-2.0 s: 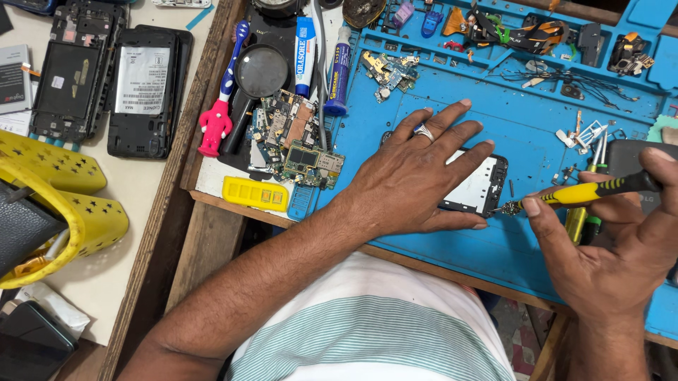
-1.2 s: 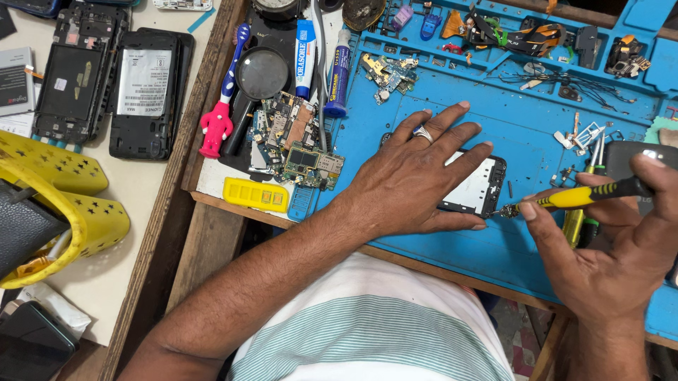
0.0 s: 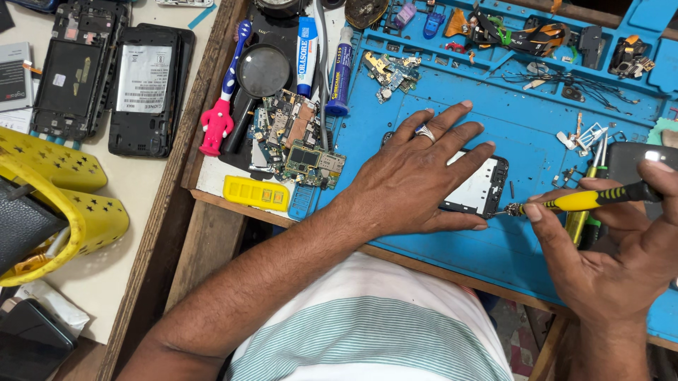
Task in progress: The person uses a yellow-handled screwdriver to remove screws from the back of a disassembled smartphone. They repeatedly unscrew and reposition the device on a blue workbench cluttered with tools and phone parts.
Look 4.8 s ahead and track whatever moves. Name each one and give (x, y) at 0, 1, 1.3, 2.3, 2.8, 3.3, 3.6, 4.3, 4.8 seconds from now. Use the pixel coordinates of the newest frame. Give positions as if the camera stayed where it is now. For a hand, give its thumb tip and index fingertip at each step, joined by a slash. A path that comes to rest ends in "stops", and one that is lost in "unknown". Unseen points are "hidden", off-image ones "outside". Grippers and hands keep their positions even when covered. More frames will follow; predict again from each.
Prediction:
yellow and black screwdriver: (579, 200) (428, 338) (421, 328) (541, 227) (568, 209) (571, 207) (571, 203) (576, 204) (569, 202)
disassembled black smartphone with white panel: (449, 176) (367, 331) (357, 321) (425, 203) (448, 182) (450, 178) stops
left hand: (483, 231)/(487, 146) (394, 370)/(385, 303) (389, 363)/(376, 296) (457, 254)/(457, 179) (474, 238)/(480, 157) (478, 234)/(483, 153) (477, 231)/(480, 152) unknown
right hand: (544, 210)/(636, 172) (413, 344)/(443, 310) (410, 340)/(435, 302) (505, 232)/(594, 206) (531, 215)/(626, 187) (534, 213)/(630, 186) (535, 214)/(625, 185) (541, 212)/(636, 181) (529, 212)/(618, 179)

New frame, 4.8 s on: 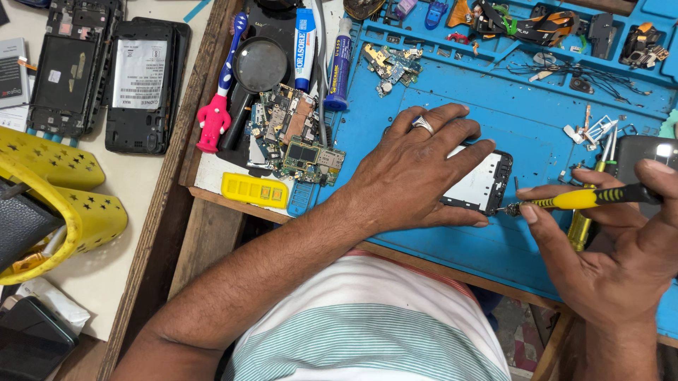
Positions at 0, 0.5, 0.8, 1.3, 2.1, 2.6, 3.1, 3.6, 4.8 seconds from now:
yellow and black screwdriver: (578, 199) (582, 197) (586, 195) (608, 195) (592, 194) (610, 187) (596, 186) (617, 187) (586, 186)
left hand: (483, 228)/(487, 145) (483, 228)/(488, 145) (483, 228)/(488, 145) (482, 238)/(497, 186) (485, 229)/(474, 200) (480, 231)/(489, 165) (487, 223)/(490, 207) (484, 233)/(493, 177) (480, 231)/(489, 161)
right hand: (536, 208)/(631, 175) (539, 207)/(639, 169) (549, 205)/(646, 170) (568, 198)/(591, 183) (552, 208)/(647, 176) (571, 191)/(611, 182) (550, 199)/(659, 158) (572, 198)/(668, 170) (556, 204)/(650, 178)

